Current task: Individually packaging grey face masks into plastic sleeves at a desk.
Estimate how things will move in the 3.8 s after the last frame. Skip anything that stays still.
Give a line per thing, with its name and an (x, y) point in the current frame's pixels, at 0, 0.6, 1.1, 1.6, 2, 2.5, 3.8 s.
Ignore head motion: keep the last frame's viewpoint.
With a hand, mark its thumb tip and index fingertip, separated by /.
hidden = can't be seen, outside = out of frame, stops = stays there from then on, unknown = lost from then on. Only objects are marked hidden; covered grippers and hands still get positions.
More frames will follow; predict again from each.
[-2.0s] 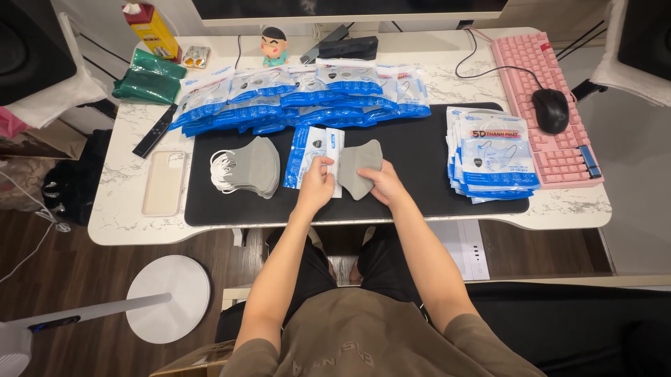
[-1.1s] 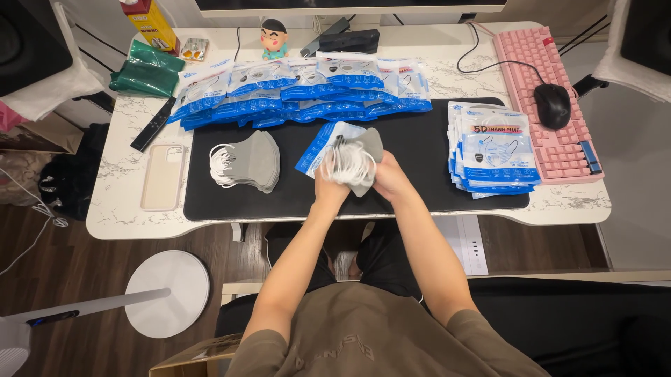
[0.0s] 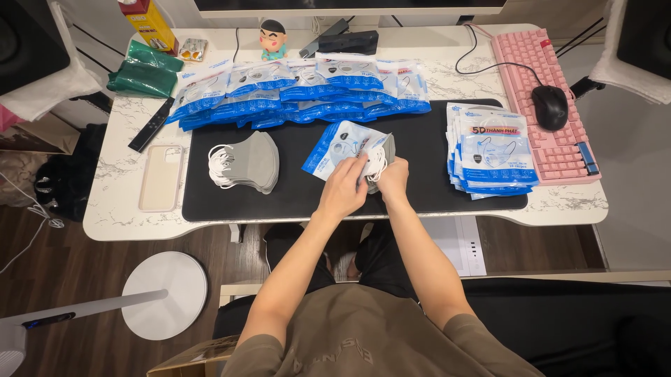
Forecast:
blue and white plastic mask sleeve: (341, 151) (343, 155) (347, 158) (355, 151) (356, 155) (364, 161) (355, 169)
left hand: (361, 179)/(367, 155) (364, 173)/(369, 162) (364, 172)/(371, 163) (358, 172)/(366, 165) (362, 176)/(376, 171) (388, 211)/(382, 175) (352, 172)/(344, 162)
right hand: (368, 156)/(373, 165) (362, 155)/(376, 164) (362, 158)/(365, 171) (358, 151)/(368, 162) (363, 156)/(359, 156) (365, 156)/(365, 156) (370, 151)/(371, 151)

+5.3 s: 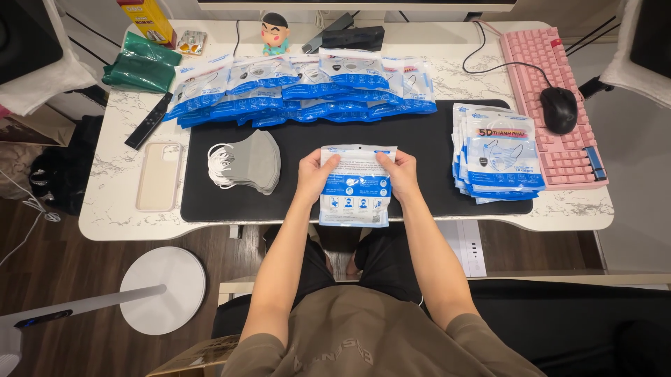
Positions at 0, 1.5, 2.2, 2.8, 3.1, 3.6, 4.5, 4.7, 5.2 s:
blue and white plastic mask sleeve: (356, 185) (356, 193) (355, 195) (351, 186) (361, 157) (358, 89) (307, 70) stops
left hand: (342, 155)/(341, 156) (350, 164)/(349, 164) (350, 164)/(348, 163) (334, 158)/(339, 160) (318, 164)/(343, 148) (331, 115)/(332, 102) (309, 98)/(312, 70) (267, 116)/(273, 104) (260, 155)/(240, 139)
right hand: (373, 152)/(373, 154) (364, 165)/(365, 149) (350, 165)/(353, 163) (360, 150)/(358, 152) (387, 130)/(384, 131) (404, 141)/(417, 133) (388, 156)/(394, 150) (381, 161)/(385, 154) (355, 166)/(356, 155)

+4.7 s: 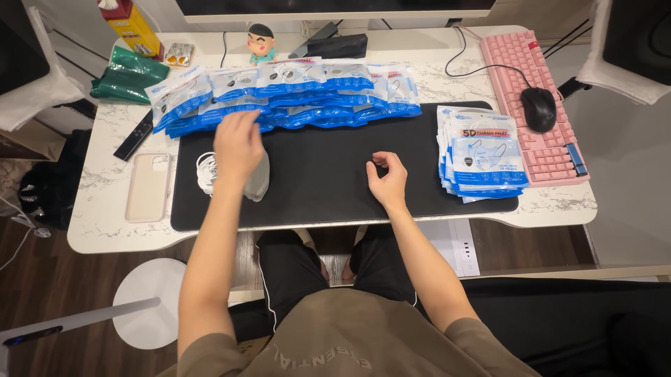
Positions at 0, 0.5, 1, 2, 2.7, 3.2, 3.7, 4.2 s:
small stack of grey face masks: hidden hidden (246, 164) (343, 177) stops
left hand: (255, 124)/(260, 112) (250, 162)/(229, 147) (236, 155)/(228, 147) (344, 165)/(339, 154) (245, 144)/(246, 141) (244, 151)/(235, 145) stops
right hand: (369, 164)/(373, 157) (344, 170)/(344, 159) (344, 172)/(344, 161) (342, 169)/(338, 166) (341, 168)/(336, 161) stops

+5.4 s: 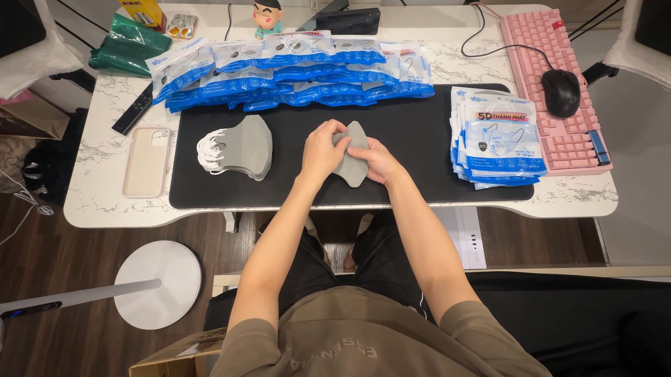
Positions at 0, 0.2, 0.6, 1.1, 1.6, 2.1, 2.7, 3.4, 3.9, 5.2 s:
grey face mask: (243, 145) (243, 145) (243, 145) (243, 145) (243, 145) (243, 145) (243, 145) (255, 142) (280, 137) (356, 152)
left hand: (348, 138)/(345, 132) (347, 138)/(344, 131) (350, 139)/(344, 129) (349, 139)/(340, 130) (350, 139)/(340, 133) (286, 118)/(284, 119) (246, 126)/(235, 127) (240, 130)/(237, 126) (260, 116)/(260, 115) (348, 131)/(347, 131)

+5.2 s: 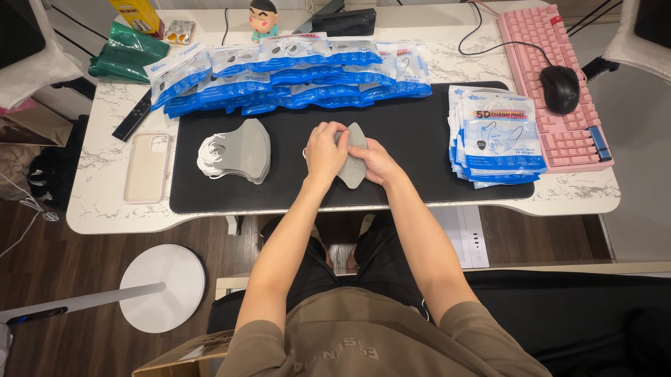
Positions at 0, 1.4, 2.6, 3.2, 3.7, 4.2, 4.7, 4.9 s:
grey face mask: (242, 149) (254, 147) (278, 146) (352, 155) (352, 156) (351, 156) hidden hidden
left hand: (345, 133)/(344, 133) (245, 132)/(240, 129) (269, 122)/(270, 122) (349, 134)/(347, 131) (349, 135)/(345, 131) (348, 135)/(344, 130) (328, 126)/(328, 125) (285, 123)/(284, 121)
right hand: (344, 149)/(341, 143) (345, 148)/(341, 140) (349, 141)/(342, 138) (364, 125)/(345, 131) (359, 130)/(344, 133) (349, 139)/(342, 142) stops

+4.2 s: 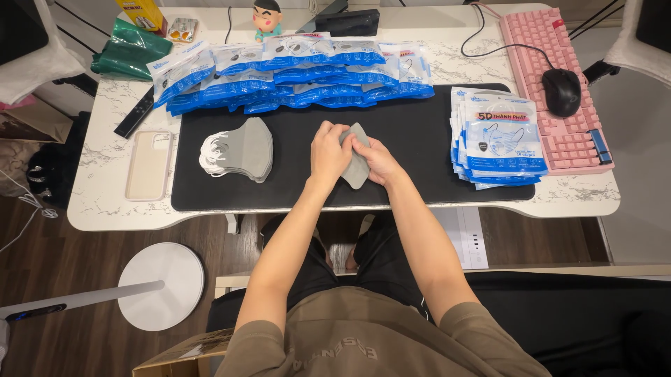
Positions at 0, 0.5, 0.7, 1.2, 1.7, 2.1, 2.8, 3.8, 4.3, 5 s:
grey face mask: (245, 147) (245, 147) (245, 147) (245, 147) (245, 147) (253, 143) (255, 145) (349, 155) stops
left hand: (350, 135)/(347, 130) (331, 126)/(331, 125) (288, 122)/(287, 120) (249, 131)/(244, 130) (249, 131)/(242, 128) (248, 132)/(241, 127) (245, 134)/(240, 129) (344, 136)/(345, 130) stops
right hand: (352, 139)/(345, 141) (350, 140)/(345, 140) (350, 140)/(344, 139) (350, 141)/(343, 139) (351, 141)/(344, 138) (349, 142)/(343, 140) (352, 142)/(344, 138) (364, 124)/(347, 132) (350, 145)/(345, 139) (346, 147)/(344, 141)

